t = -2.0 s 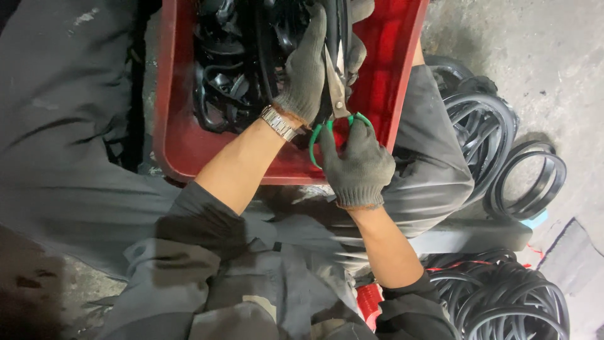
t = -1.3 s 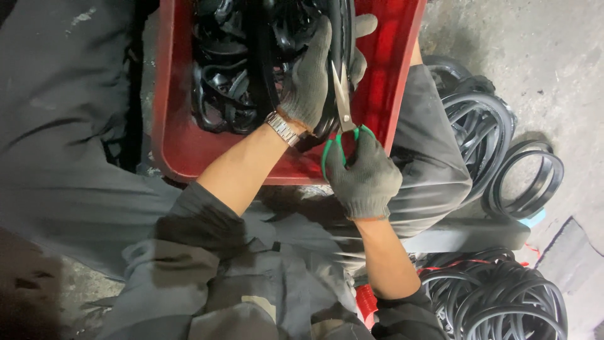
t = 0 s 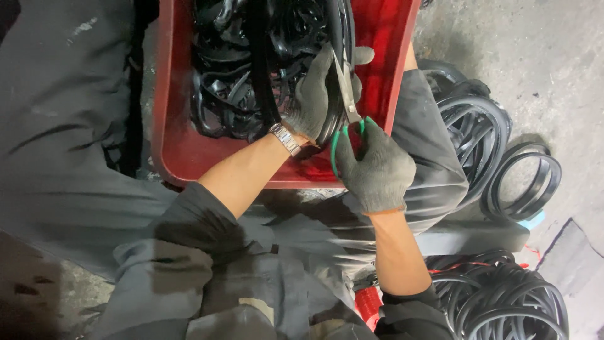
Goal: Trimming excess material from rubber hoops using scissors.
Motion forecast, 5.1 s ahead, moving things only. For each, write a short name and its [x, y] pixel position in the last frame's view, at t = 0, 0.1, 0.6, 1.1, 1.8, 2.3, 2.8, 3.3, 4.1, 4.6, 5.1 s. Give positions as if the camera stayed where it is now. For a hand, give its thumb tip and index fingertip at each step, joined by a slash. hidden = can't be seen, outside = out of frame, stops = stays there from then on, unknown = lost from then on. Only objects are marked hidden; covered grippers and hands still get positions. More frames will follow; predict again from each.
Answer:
green-handled scissors: [352, 111] [351, 115] [354, 97] [378, 108] [344, 154] [340, 135] [338, 131] [338, 122] [337, 114] [337, 109] [338, 104]
black rubber hoop: [336, 57] [336, 56] [337, 57] [334, 62] [328, 56] [329, 53] [324, 52] stops
left hand: [327, 43]/[368, 57] [328, 44]/[366, 58] [331, 48]/[367, 54] [310, 24]/[361, 60] outside/[353, 19] outside/[354, 33] outside/[342, 14] outside/[346, 25] [305, 5]/[342, 37] [309, 3]/[349, 3] [316, 14]/[348, 33]
right hand: [339, 132]/[357, 130] [336, 135]/[356, 133] [339, 121]/[365, 113] [368, 129]/[371, 124] [334, 176]/[350, 164] [331, 153]/[347, 155] [326, 151]/[346, 146] [325, 143]/[346, 145] [324, 136]/[344, 135] [325, 132]/[343, 132] [325, 127]/[344, 129]

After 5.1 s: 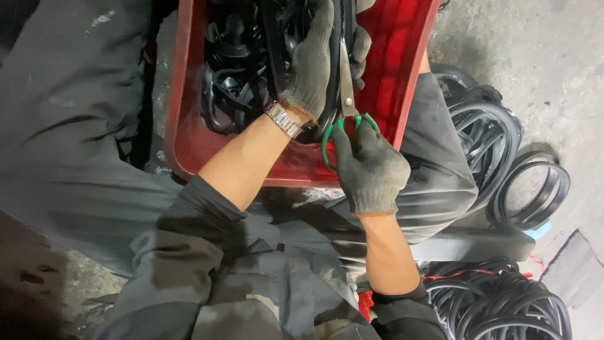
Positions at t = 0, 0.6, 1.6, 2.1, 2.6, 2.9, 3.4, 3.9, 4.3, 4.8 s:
green-handled scissors: [348, 104] [386, 103] [354, 98] [352, 116] [346, 133] [344, 132] [345, 124] [342, 120] [341, 115] [353, 100]
black rubber hoop: [335, 52] [339, 55] [342, 56] [337, 56] [328, 63] [327, 63] [328, 59] [329, 57] [330, 56] [335, 60]
left hand: [329, 13]/[360, 33] [320, 7]/[357, 32] [330, 21]/[376, 25] [321, 15]/[369, 20] outside/[349, 27] outside/[350, 29] outside/[348, 30] outside/[349, 18] [312, 8]/[347, 4] [315, 10]/[357, 23]
right hand: [335, 126]/[353, 129] [379, 121]/[385, 113] [339, 121]/[363, 113] [344, 134]/[356, 131] [336, 153]/[355, 143] [335, 152]/[354, 140] [334, 142]/[352, 140] [331, 140]/[351, 138] [328, 136]/[347, 137] [347, 121]/[358, 119]

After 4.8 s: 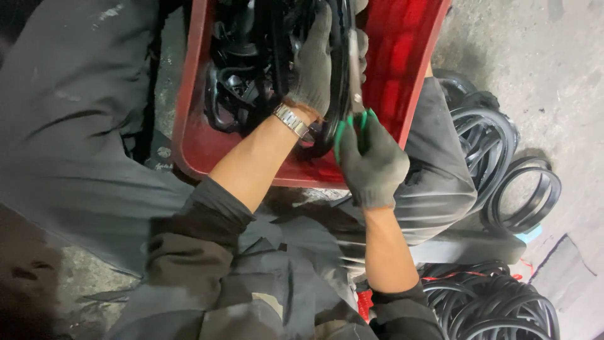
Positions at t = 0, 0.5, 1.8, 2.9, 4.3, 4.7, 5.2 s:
green-handled scissors: [357, 101] [351, 131] [350, 107] [350, 91] [358, 93] [358, 90] [366, 98]
black rubber hoop: [340, 61] [335, 62] [337, 56] [334, 57] [350, 59] [348, 58] [353, 60]
left hand: [322, 10]/[363, 26] [319, 0]/outside [324, 11]/[358, 42] [327, 11]/[361, 41] [348, 35]/[381, 40] [341, 38]/[373, 39] [347, 37]/[375, 54]
right hand: [350, 123]/[361, 121] [342, 149]/[358, 140] [337, 127]/[359, 117] [337, 115]/[361, 109] [340, 115]/[366, 112] [340, 111]/[360, 108] [353, 121]/[366, 122]

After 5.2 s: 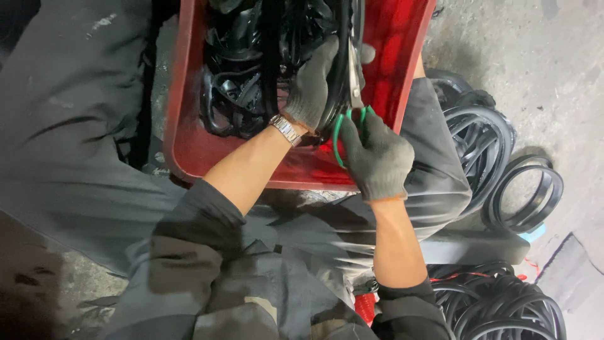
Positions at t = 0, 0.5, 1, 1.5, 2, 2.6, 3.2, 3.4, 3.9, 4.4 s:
green-handled scissors: [356, 96] [338, 130] [338, 115] [339, 107] [343, 98] [338, 112] [342, 92] [345, 90] [347, 105] [348, 76]
left hand: [334, 36]/[364, 52] [318, 10]/[352, 24] [322, 23]/[355, 42] [323, 24]/[358, 15] [326, 27]/[359, 22] [324, 27]/[357, 18] [324, 28]/[357, 19] [324, 24]/[352, 18] [322, 25]/[351, 19] [328, 31]/[358, 25]
right hand: [343, 119]/[357, 120] [322, 147]/[343, 142] [321, 135]/[343, 132] [321, 128]/[347, 125] [326, 121]/[348, 123] [321, 132]/[343, 131] [326, 115]/[346, 116] [333, 112]/[349, 114] [334, 124]/[351, 125] [335, 100]/[354, 102]

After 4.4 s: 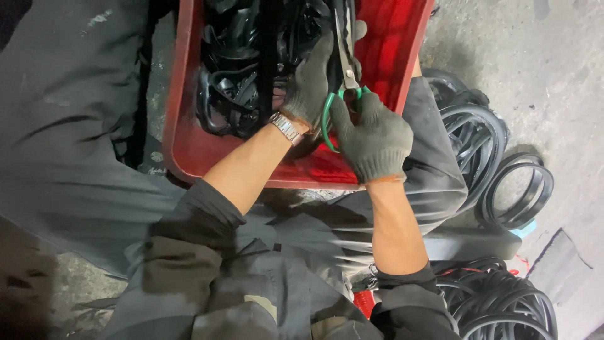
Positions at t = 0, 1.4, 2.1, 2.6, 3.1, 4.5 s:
green-handled scissors: [349, 77] [345, 129] [346, 121] [351, 132] [355, 118] [354, 111]
black rubber hoop: [335, 59] [346, 61] [345, 68] [349, 69] [353, 70] [342, 71]
left hand: [330, 33]/[359, 27] [341, 34]/[381, 33] [337, 45]/[374, 49] [337, 34]/[375, 36] [347, 54]/[380, 55] [334, 30]/[370, 47]
right hand: [336, 101]/[355, 103] [328, 146]/[352, 140] [328, 142]/[353, 136] [338, 151]/[360, 145] [338, 139]/[364, 132] [346, 135]/[359, 136]

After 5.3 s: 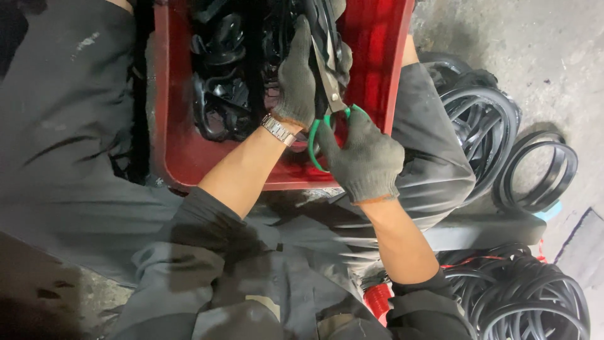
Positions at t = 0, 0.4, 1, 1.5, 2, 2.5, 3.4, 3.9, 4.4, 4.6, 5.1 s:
green-handled scissors: [335, 100] [336, 96] [344, 85] [342, 74] [347, 61] [351, 76] [362, 87] [296, 190] [298, 215] [299, 229] [386, 199]
black rubber hoop: [319, 64] [321, 66] [323, 66] [326, 59] [324, 62] [329, 58] [332, 57] [332, 65] [340, 93] [341, 109] [356, 96]
left hand: [301, 21]/[334, 43] [303, 28]/[337, 50] [307, 24]/[338, 22] [312, 25]/[347, 12] [311, 23]/[341, 9] [316, 32]/[342, 22] [314, 14]/[354, 3] [306, 7]/[359, 7] [324, 31]/[372, 38] [323, 55]/[371, 61] [335, 68]/[381, 69]
right hand: [318, 123]/[346, 121] [319, 120]/[342, 121] [334, 113]/[352, 107] [329, 102]/[355, 105] [339, 91]/[366, 99] [339, 102]/[367, 104] [354, 111]/[380, 114] [309, 192]/[312, 175] [309, 219]/[318, 205] [309, 231]/[314, 217] [355, 193]/[385, 178]

